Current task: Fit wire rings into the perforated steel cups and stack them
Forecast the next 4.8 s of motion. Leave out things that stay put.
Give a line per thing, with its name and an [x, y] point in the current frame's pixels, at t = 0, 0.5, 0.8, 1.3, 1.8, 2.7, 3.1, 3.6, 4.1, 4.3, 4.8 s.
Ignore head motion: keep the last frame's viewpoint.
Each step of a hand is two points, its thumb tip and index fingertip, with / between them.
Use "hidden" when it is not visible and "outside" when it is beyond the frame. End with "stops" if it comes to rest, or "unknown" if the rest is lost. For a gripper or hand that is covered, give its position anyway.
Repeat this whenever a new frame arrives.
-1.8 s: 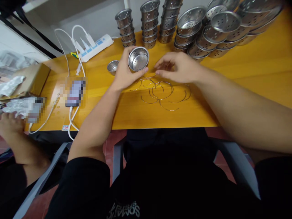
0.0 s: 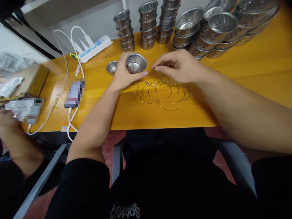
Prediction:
perforated steel cup: [136, 64] [136, 60] [137, 62] [139, 62] [139, 63] [139, 63] [142, 64] [146, 64] [146, 65] [146, 65] [151, 67]
thin wire ring: [157, 74] [161, 69] [162, 68] [162, 66] [161, 63] [161, 63] [162, 63] [161, 61] [160, 60] [160, 61] [156, 63]
left hand: [147, 76]/[137, 56] [144, 72]/[135, 50] [145, 73]/[138, 51] [149, 72]/[140, 49] [145, 75]/[138, 53] [148, 75]/[139, 55] [148, 77]/[143, 55] [154, 73]/[146, 53] [152, 78]/[146, 57] [153, 78]/[147, 57] [157, 80]/[152, 59]
right hand: [149, 73]/[150, 73] [153, 67]/[155, 68] [151, 66]/[158, 65] [150, 63]/[157, 59] [161, 58]/[158, 57] [159, 58]/[160, 57] [154, 58]/[160, 58] [150, 61]/[158, 60] [150, 60]/[158, 61] [150, 61]/[158, 61] [150, 62]/[154, 62]

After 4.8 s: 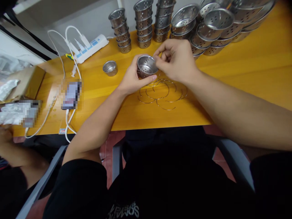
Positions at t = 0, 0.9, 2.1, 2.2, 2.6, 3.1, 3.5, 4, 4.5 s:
perforated steel cup: [147, 66] [144, 67] [142, 66] [142, 66] [141, 65] [155, 49] [156, 51] stops
thin wire ring: [153, 62] [148, 65] [145, 64] [144, 64] [143, 63] hidden hidden hidden hidden
left hand: [154, 80]/[148, 58] [150, 81]/[148, 60] [148, 76]/[146, 53] [146, 76]/[146, 53] [151, 74]/[146, 55] [144, 72]/[138, 52] [144, 73]/[139, 55] [124, 62]/[105, 49] [121, 69]/[110, 59]
right hand: [146, 62]/[151, 61] [150, 72]/[155, 67] [148, 73]/[141, 71] [147, 76]/[140, 72] [143, 76]/[141, 70] [152, 56]/[155, 58] [156, 58]/[156, 57] [160, 60]/[156, 53] [158, 82]/[156, 80]

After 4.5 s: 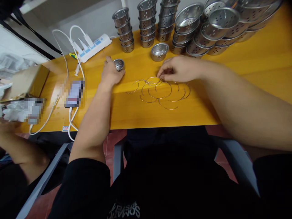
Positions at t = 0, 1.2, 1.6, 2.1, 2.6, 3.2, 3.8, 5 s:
perforated steel cup: [118, 65] [140, 59] [141, 58] [138, 60] [143, 60] [149, 65] [150, 66] [148, 70]
thin wire ring: hidden [150, 78] [151, 76] [150, 75] [158, 65] [157, 60] [155, 62] [151, 68]
left hand: [124, 69]/[112, 59] [143, 72]/[135, 51] [142, 70]/[137, 52] [141, 70]/[135, 52] [141, 76]/[137, 52] [152, 77]/[146, 57] [155, 78]/[148, 57] [149, 86]/[151, 62]
right hand: [161, 81]/[159, 80] [155, 84]/[154, 84] [155, 80]/[156, 77] [148, 72]/[151, 73] [151, 62]/[152, 61] [149, 66]/[152, 63] [149, 65]/[149, 62] [154, 73]/[156, 70]

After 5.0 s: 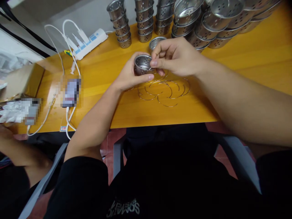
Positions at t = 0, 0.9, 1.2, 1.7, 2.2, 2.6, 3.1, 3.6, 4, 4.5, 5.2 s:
thin wire ring: [148, 63] [148, 62] [147, 62] [146, 62] [145, 57] [144, 58] [143, 57] [143, 59] [142, 63] stops
left hand: [147, 83]/[149, 57] [151, 80]/[149, 56] [150, 81]/[150, 56] [149, 79]/[149, 54] [149, 72]/[143, 50] [150, 73]/[145, 51] [147, 75]/[143, 48] [147, 75]/[143, 50] [147, 78]/[144, 56] [146, 77]/[144, 56] [145, 79]/[144, 56]
right hand: [152, 68]/[153, 65] [146, 69]/[154, 62] [146, 71]/[153, 63] [146, 70]/[152, 61] [150, 61]/[148, 52] [151, 63]/[146, 60] [150, 69]/[145, 63] [151, 68]/[145, 66] [149, 73]/[145, 72] [148, 72]/[148, 69] [147, 73]/[144, 74]

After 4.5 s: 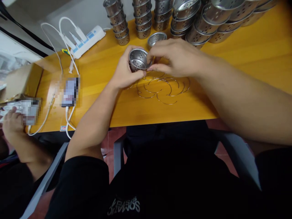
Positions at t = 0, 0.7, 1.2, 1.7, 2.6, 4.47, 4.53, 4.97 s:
perforated steel cup: [139, 60] [138, 62] [137, 55] [160, 24] [154, 37] [157, 31] stops
perforated steel cup: [113, 6] [113, 6] [113, 6] [113, 6] [113, 6] hidden hidden [101, 13]
perforated steel cup: [116, 19] [116, 19] [116, 19] [116, 19] [116, 19] hidden hidden [105, 24]
thin wire ring: [140, 59] [139, 61] [139, 53] hidden hidden hidden hidden hidden
left hand: [144, 75]/[142, 54] [143, 77]/[142, 54] [143, 71]/[138, 44] [141, 68]/[136, 46] [143, 66]/[139, 52] unknown
right hand: [146, 70]/[146, 67] [145, 71]/[143, 72] [146, 64]/[143, 61] [164, 37]/[157, 34] [157, 43]/[152, 35] [146, 63]/[149, 66] stops

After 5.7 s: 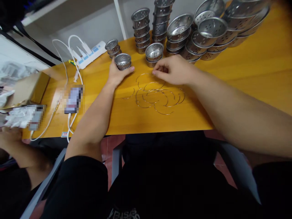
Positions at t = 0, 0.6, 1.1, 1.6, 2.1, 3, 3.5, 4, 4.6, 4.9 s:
perforated steel cup: [122, 60] [133, 61] [145, 61] [139, 68] [144, 71] [142, 72] [144, 72] [142, 71] stops
thin wire ring: hidden hidden [151, 89] [156, 74] [152, 67] [146, 72] [145, 72] [145, 69] [143, 68] [143, 68]
right hand: [149, 74]/[152, 76] [153, 91]/[151, 90] [153, 90]/[153, 90] [159, 73]/[157, 74] [146, 67]/[151, 68] [141, 75]/[149, 71] [140, 79]/[153, 72] [145, 68]/[149, 68] [148, 76]/[145, 73] [146, 78]/[144, 76]

